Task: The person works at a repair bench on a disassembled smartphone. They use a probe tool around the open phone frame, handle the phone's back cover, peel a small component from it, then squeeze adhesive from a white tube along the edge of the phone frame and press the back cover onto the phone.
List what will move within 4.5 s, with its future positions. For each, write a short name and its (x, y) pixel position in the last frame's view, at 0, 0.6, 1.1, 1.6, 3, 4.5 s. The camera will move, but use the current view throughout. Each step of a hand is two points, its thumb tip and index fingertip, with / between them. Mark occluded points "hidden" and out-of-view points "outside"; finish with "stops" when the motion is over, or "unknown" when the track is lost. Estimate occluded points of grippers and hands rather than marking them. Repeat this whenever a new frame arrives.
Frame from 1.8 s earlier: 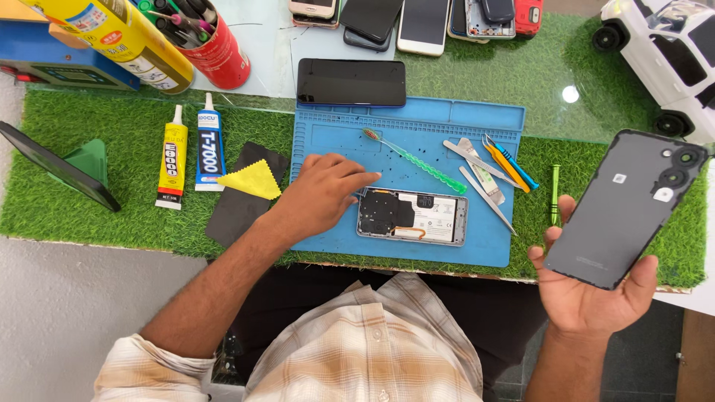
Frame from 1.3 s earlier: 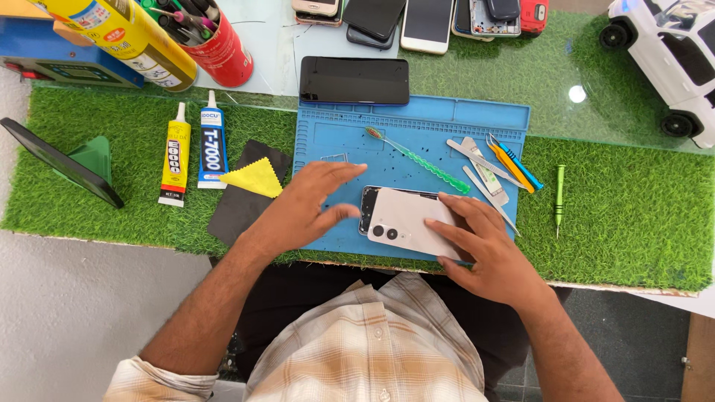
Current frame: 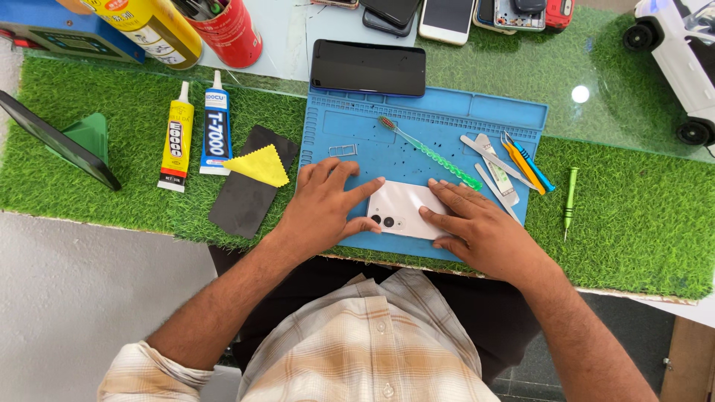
phone back cover, pale outside and dark inside: (421, 211) (421, 211) (423, 210) (423, 209) (421, 212) (436, 282)
left hand: (375, 230)/(377, 183) (368, 232)/(372, 185) (363, 228)/(373, 184) (375, 235)/(375, 182) (366, 239)/(373, 179) (383, 272)/(395, 210)
right hand: (436, 245)/(419, 210) (428, 245)/(420, 211) (401, 237)/(407, 192) (398, 237)/(404, 188) (421, 246)/(436, 195) (420, 307)/(483, 248)

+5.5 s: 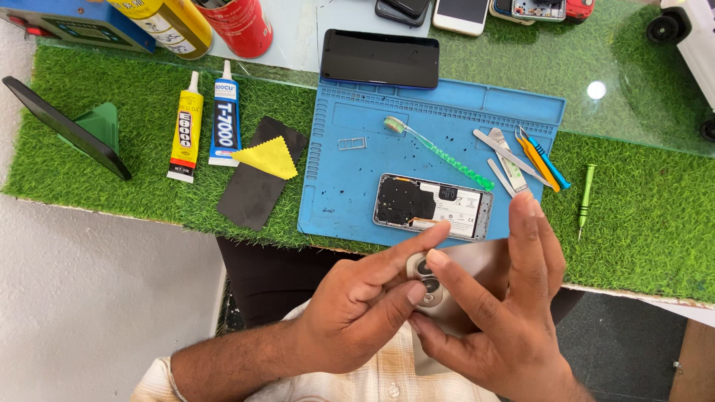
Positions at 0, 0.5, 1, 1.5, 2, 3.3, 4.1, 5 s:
phone back cover, pale outside and dark inside: (464, 296) (466, 302) (459, 300) (456, 314) (455, 346) (443, 350) (438, 354) (458, 382)
left hand: (414, 290)/(436, 225) (418, 296)/(444, 236) (418, 301)/(445, 239) (418, 300)/(441, 234) (416, 306)/(449, 253) (423, 303)/(455, 254) (422, 301)/(453, 258) (431, 319)/(475, 272)
right hand: (414, 311)/(435, 259) (428, 308)/(451, 284) (434, 301)/(449, 277) (434, 303)/(444, 278) (470, 324)/(485, 283) (451, 296)/(457, 290) (450, 303)/(452, 294) (507, 362)/(522, 329)

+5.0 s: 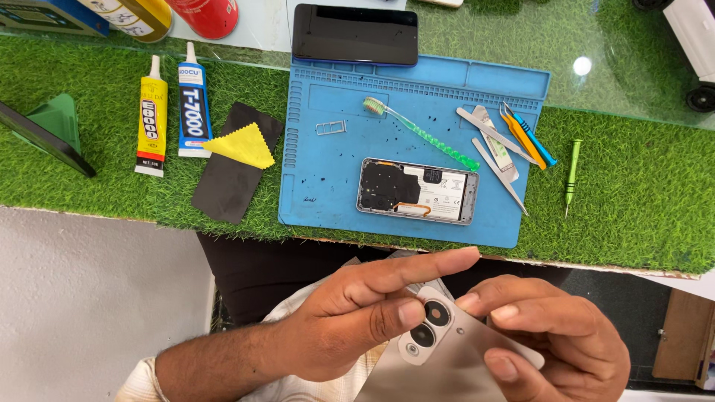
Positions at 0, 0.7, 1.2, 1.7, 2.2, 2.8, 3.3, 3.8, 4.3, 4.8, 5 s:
phone back cover, pale outside and dark inside: (445, 369) (433, 322) (423, 314) (419, 313) (419, 311) (419, 312) (417, 313) (397, 336) (403, 352) (433, 230) (427, 205)
left hand: (415, 307)/(459, 257) (418, 304)/(442, 242) (410, 303)/(427, 253) (402, 294)/(425, 242) (401, 292)/(425, 241) (402, 297)/(427, 249) (398, 296)/(422, 245) (375, 262)/(415, 222) (385, 282)/(437, 249) (387, 247)/(403, 196) (374, 246)/(383, 195)
right hand: (495, 346)/(509, 311) (459, 302)/(452, 276) (445, 302)/(440, 282) (437, 298)/(433, 275) (435, 294)/(430, 274) (435, 295)/(430, 275) (432, 297)/(428, 275) (458, 327)/(436, 261) (469, 376)/(449, 283) (490, 195)/(476, 167) (475, 177)/(485, 141)

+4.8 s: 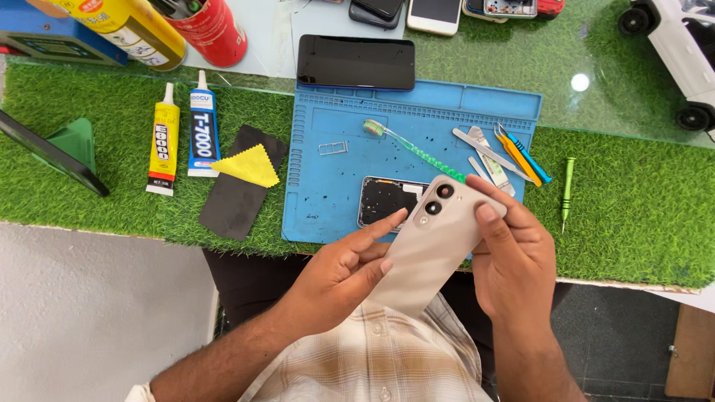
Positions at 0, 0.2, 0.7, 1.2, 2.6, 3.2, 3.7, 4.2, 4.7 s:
phone back cover, pale outside and dark inside: (433, 246) (428, 220) (499, 167) (484, 115) (476, 116) stops
blue and white T-7000 glue tube: (203, 132) (203, 132) (203, 132) (203, 132) (212, 131) (346, 187) (464, 219) (487, 198) (487, 197)
small white glue cap: (202, 78) (202, 78) (202, 78) (202, 78) (202, 78) (251, 182) (400, 216) (427, 184) (428, 182)
left hand: (389, 263)/(403, 213) (376, 262)/(384, 211) (397, 252)/(391, 202) (318, 225)/(318, 222) (244, 126)/(205, 86) (318, 207)/(297, 164) (367, 242)/(370, 208) (112, 207)/(68, 176) (115, 199)/(62, 150)
right hand: (488, 212)/(474, 184) (474, 194)/(482, 158) (470, 208)/(502, 152) (527, 114)/(500, 114) (419, 241)/(424, 182) (412, 255)/(420, 192) (517, 209)/(464, 202) (531, 198)/(488, 190) (530, 199)/(489, 188)

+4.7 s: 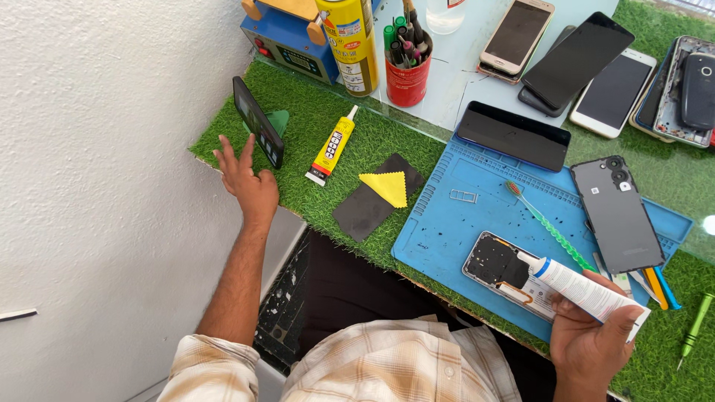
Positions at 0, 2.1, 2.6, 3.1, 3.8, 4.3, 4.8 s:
blue and white T-7000 glue tube: (588, 295) (589, 298) (554, 315) (525, 312) (535, 315) (550, 311) (573, 302)
small white glue cap: (524, 257) (519, 257) (492, 289) (471, 291) (474, 283) (455, 240) (423, 169)
left hand: (264, 168)/(252, 121) outside (484, 293)/(492, 284) (470, 301)/(463, 292) (473, 308)/(471, 277) (446, 240)/(439, 242) (414, 172)/(420, 162)
right hand: (639, 317)/(589, 289) (650, 328)/(585, 285) (616, 330)/(545, 297) (575, 311)/(515, 298) (592, 329)/(527, 300) (614, 325)/(544, 294) (632, 318)/(571, 283)

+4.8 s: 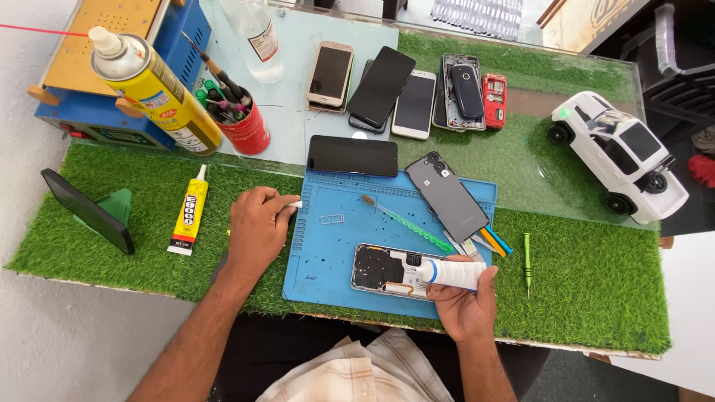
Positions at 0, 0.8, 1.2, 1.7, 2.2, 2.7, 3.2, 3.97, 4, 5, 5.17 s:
blue and white T-7000 glue tube: (455, 274) (441, 273) (439, 279) (433, 270) (414, 272) (406, 275) (409, 276) (405, 276) (405, 276) (400, 293) (402, 284)
left hand: (293, 208)/(296, 197) (342, 269)/(342, 241) (358, 309)/(347, 244) (361, 306)/(353, 240) (358, 306)/(355, 244) (359, 306)/(355, 248) (361, 305)/(356, 248) (362, 304)/(356, 248) (362, 305)/(357, 249) (352, 296)/(358, 249) (351, 296)/(357, 249)
right hand: (498, 268)/(451, 258) (483, 270)/(438, 259) (476, 278)/(433, 262) (471, 264)/(426, 257) (421, 272)/(409, 258) (411, 273)/(405, 260) (413, 275)/(410, 260) (408, 277)/(406, 261) (408, 277)/(406, 261) (401, 295)/(400, 275) (403, 286)/(402, 268)

